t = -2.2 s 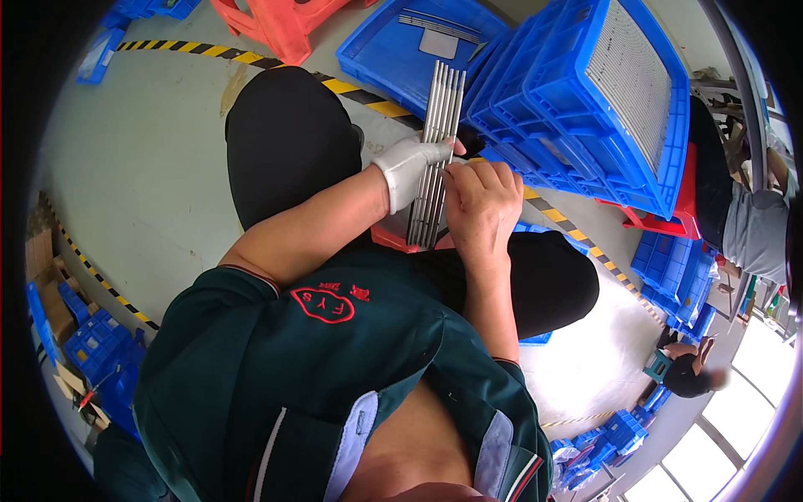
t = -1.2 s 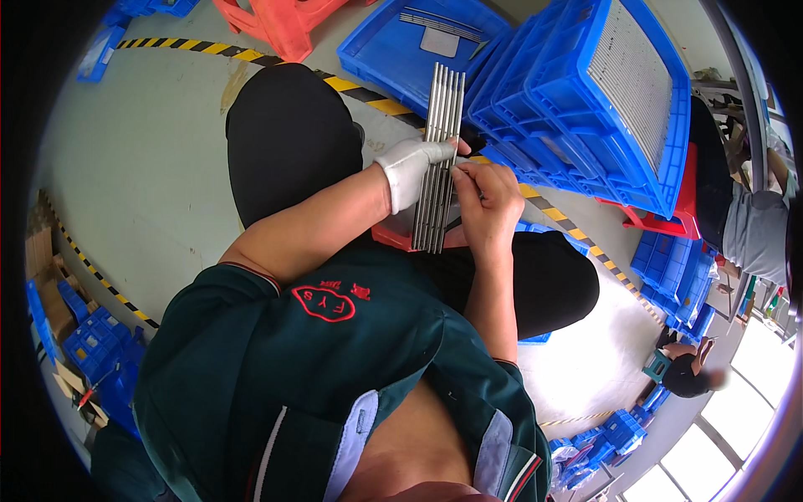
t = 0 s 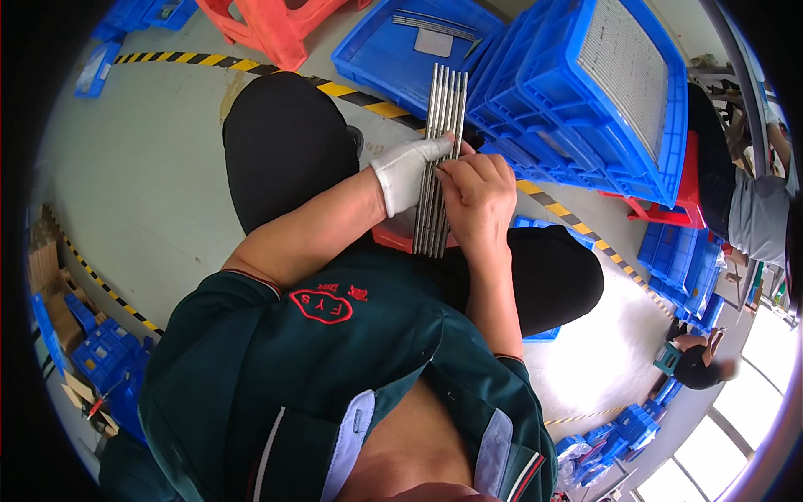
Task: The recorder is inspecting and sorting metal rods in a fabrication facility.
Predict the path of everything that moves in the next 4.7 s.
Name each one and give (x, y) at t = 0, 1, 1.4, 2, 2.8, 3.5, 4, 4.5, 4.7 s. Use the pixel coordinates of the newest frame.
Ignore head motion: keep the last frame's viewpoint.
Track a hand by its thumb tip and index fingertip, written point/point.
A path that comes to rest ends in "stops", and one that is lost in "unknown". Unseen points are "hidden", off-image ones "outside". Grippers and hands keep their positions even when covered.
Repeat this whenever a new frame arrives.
bundle of steel rods: (439, 162) (440, 163) (442, 163) (419, 135) stops
thin metal pin: (435, 166) (437, 166) (430, 167) (453, 179) (447, 176) (442, 179) (437, 179) stops
left hand: (446, 133)/(465, 150) (451, 136)/(467, 150) (449, 136)/(466, 150) (435, 119)/(445, 115) (437, 124)/(445, 117) stops
right hand: (448, 172)/(450, 167) (448, 174)/(453, 167) (442, 173)/(445, 166) (462, 184)/(467, 180) (455, 183)/(457, 179) (449, 185)/(451, 181) stops

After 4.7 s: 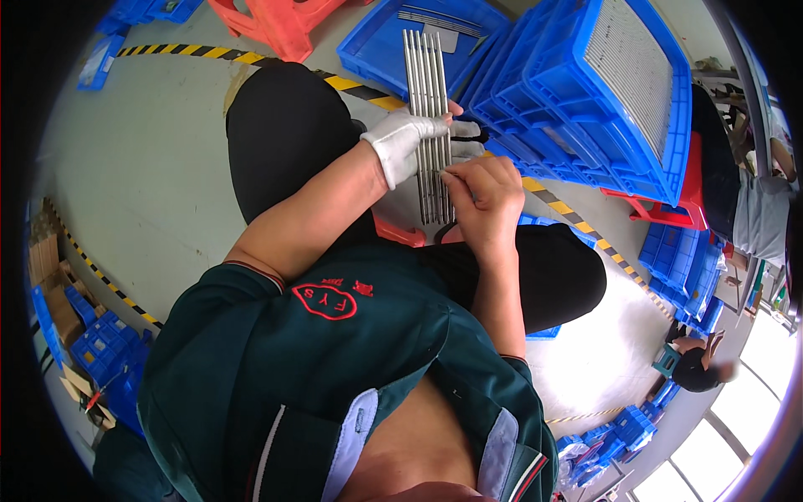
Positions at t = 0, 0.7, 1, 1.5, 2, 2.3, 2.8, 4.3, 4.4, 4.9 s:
bundle of steel rods: (432, 127) (433, 128) (435, 131) (432, 130) (428, 138) (434, 104) (689, 81) (617, 105) stops
thin metal pin: (442, 171) (439, 171) (433, 172) (429, 176) (432, 172) (494, 200) (497, 211) (496, 221) stops
left hand: (449, 118)/(458, 111) (450, 119)/(462, 111) (452, 120)/(465, 113) (449, 120)/(459, 114) (441, 129)/(447, 124) (441, 91)/(445, 87) (660, 86)/(654, 80) (621, 90)/(619, 80) (618, 98)/(619, 84) (615, 80)/(620, 85)
right hand: (452, 175)/(454, 171) (450, 176)/(454, 172) (447, 176)/(452, 171) (442, 178)/(446, 175) (443, 178)/(451, 176) (503, 207)/(510, 206) (506, 219)/(514, 219) (500, 228)/(510, 224) stops

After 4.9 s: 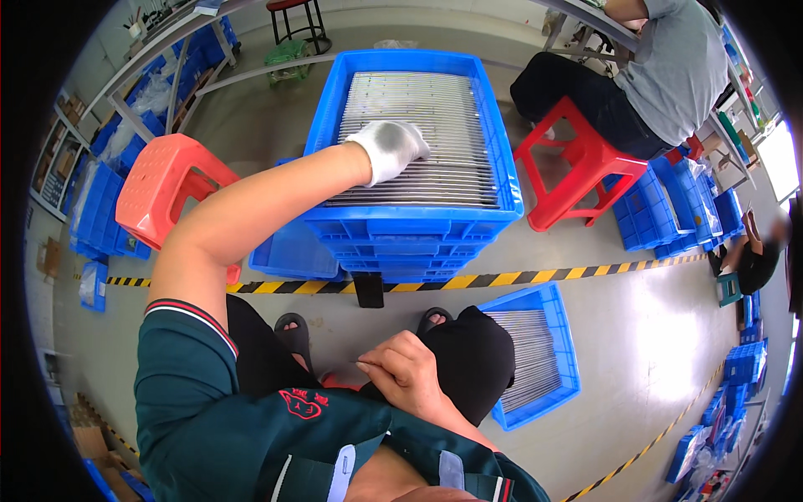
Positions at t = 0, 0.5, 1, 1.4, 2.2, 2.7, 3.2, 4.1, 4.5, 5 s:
bundle of steel rods: (308, 197) (308, 197) (308, 197) (308, 197) (308, 197) (308, 197) (321, 198) (319, 208) (318, 219) (301, 219)
thin metal pin: (355, 363) (353, 363) (357, 360) (354, 362) (350, 361) (361, 347) hidden hidden hidden hidden
left hand: (411, 154)/(424, 151) (414, 154)/(426, 150) (428, 140)/(434, 136) (424, 153)/(428, 148) (393, 94)/(386, 96) (294, 154)/(299, 149) (312, 205)/(314, 199) (320, 205)/(323, 206) (322, 210)/(323, 212) (299, 209)/(303, 203)
right hand: (367, 365)/(367, 358) (365, 365)/(366, 359) (368, 363)/(368, 358) (365, 363)/(365, 358) (362, 361)/(361, 356) (373, 348)/(371, 344) (380, 342)/(380, 335) (381, 345)/(380, 337) (367, 346)/(367, 340) (362, 354)/(364, 350)

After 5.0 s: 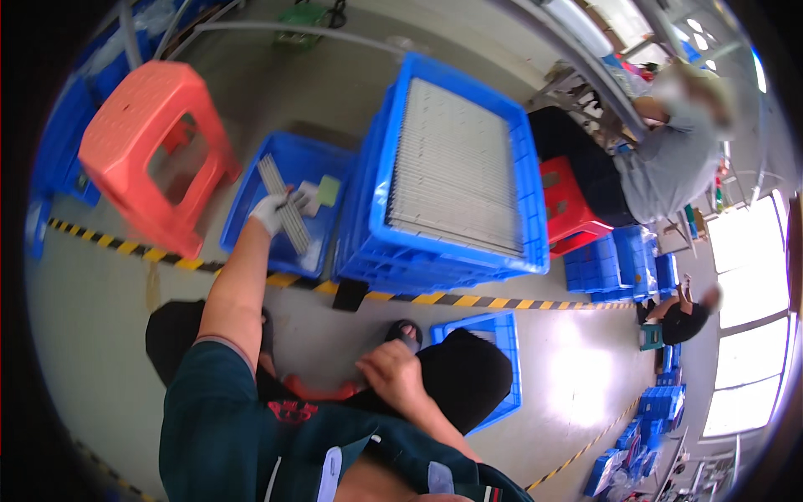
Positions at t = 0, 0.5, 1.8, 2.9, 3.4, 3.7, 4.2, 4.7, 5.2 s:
bundle of steel rods: (284, 203) (280, 215) (310, 199) (310, 205) (312, 206) (289, 179) (325, 133) (433, 165) (450, 172)
green paper slip: (327, 191) (327, 191) (327, 191) (325, 200) (320, 189) (296, 154) (360, 84) (478, 133) (493, 138)
small white packet: (309, 198) (309, 198) (309, 198) (299, 204) (306, 218) stops
left hand: (284, 193)/(289, 186) (286, 195)/(285, 204) (316, 202)/(308, 206) (285, 196)/(278, 207) (324, 206)/(315, 210) (304, 164)/(295, 173) (355, 103)/(373, 110) (459, 145)/(450, 157) (473, 153)/(468, 165)
right hand: (363, 364)/(367, 360) (365, 361)/(368, 357) (368, 363)/(371, 358) (360, 366)/(360, 360) (368, 360)/(368, 353) (360, 351)/(363, 347) (423, 230)/(430, 222) (462, 170)/(460, 166) (489, 175)/(486, 172)

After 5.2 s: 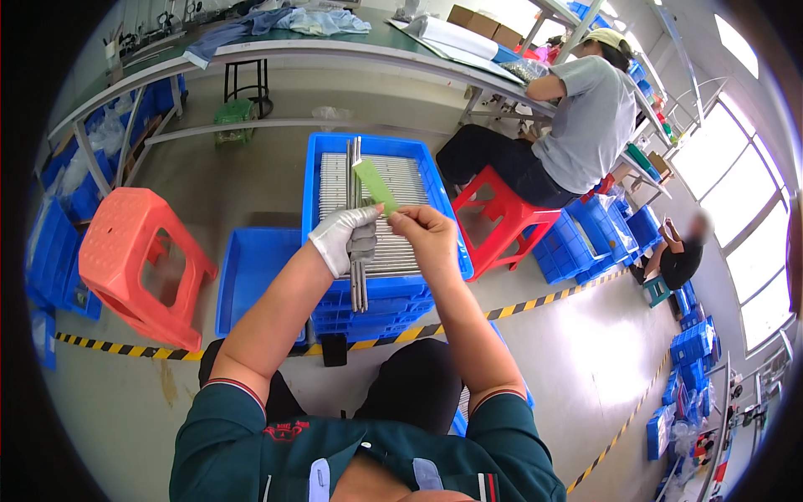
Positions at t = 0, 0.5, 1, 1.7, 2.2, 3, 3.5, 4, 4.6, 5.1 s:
bundle of steel rods: (356, 225) (291, 250) (255, 259) (249, 259) (246, 259) (300, 300) (305, 341) (295, 368) (295, 344) (318, 379)
green paper slip: (375, 187) (433, 163) (438, 153) (439, 167) (379, 171) (379, 171) hidden hidden hidden hidden
thin metal pin: hidden hidden hidden hidden hidden (324, 242) (291, 242) (364, 218) (335, 253) (309, 292)
left hand: (378, 201)/(376, 213) (284, 212)/(305, 215) (240, 230)/(253, 227) (239, 238)/(244, 228) (236, 237)/(241, 226) (308, 281)/(318, 268) (315, 339)/(327, 327) (302, 367)/(311, 351) (311, 349)/(320, 328) (333, 388)/(345, 371)
right hand: (396, 214)/(395, 212) (455, 186)/(458, 185) (467, 172)/(468, 166) (470, 178)/(472, 177) (456, 181)/(459, 179) (332, 239)/(329, 236) (304, 240)/(303, 235) (370, 220)/(371, 215) (348, 251)/(345, 248) (318, 289)/(317, 288)

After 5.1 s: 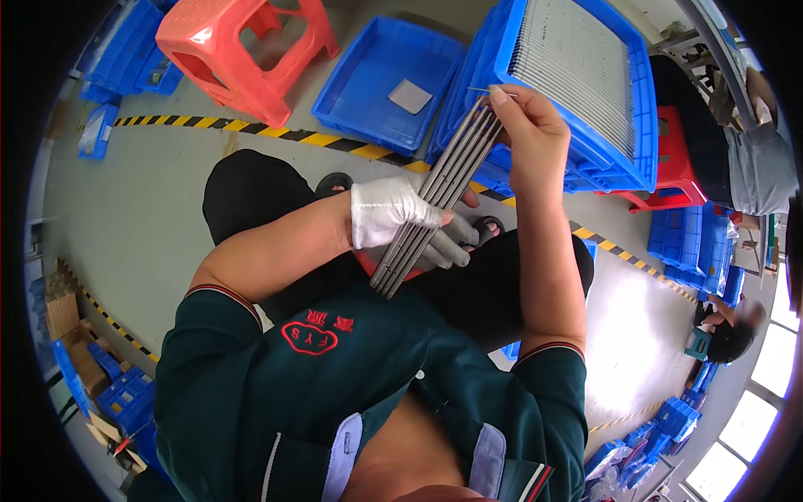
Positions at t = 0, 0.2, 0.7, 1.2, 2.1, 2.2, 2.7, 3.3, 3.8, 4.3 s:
bundle of steel rods: (435, 197) (423, 198) (415, 196) (418, 201) (450, 172) (473, 144) (528, 145) (494, 137) (463, 137) (465, 146)
thin metal pin: (483, 90) (463, 95) (452, 94) (459, 99) (551, 87) (578, 101) (609, 122) (545, 112) (519, 115) (492, 119)
left hand: (454, 216)/(469, 203) (441, 215)/(457, 204) (435, 205)/(452, 201) (436, 204)/(453, 203) (467, 176)/(483, 172) (504, 135)/(516, 135) (560, 131)/(569, 132) (518, 123)/(533, 128) (483, 140)/(498, 138) (489, 145)/(503, 142)
right hand: (499, 92)/(493, 92) (476, 96)/(473, 96) (465, 98)/(464, 96) (470, 102)/(468, 101) (550, 96)/(555, 93) (591, 108)/(595, 109) (605, 126)/(605, 126) (552, 117)/(548, 114) (508, 132)/(510, 129) (511, 123)/(512, 119)

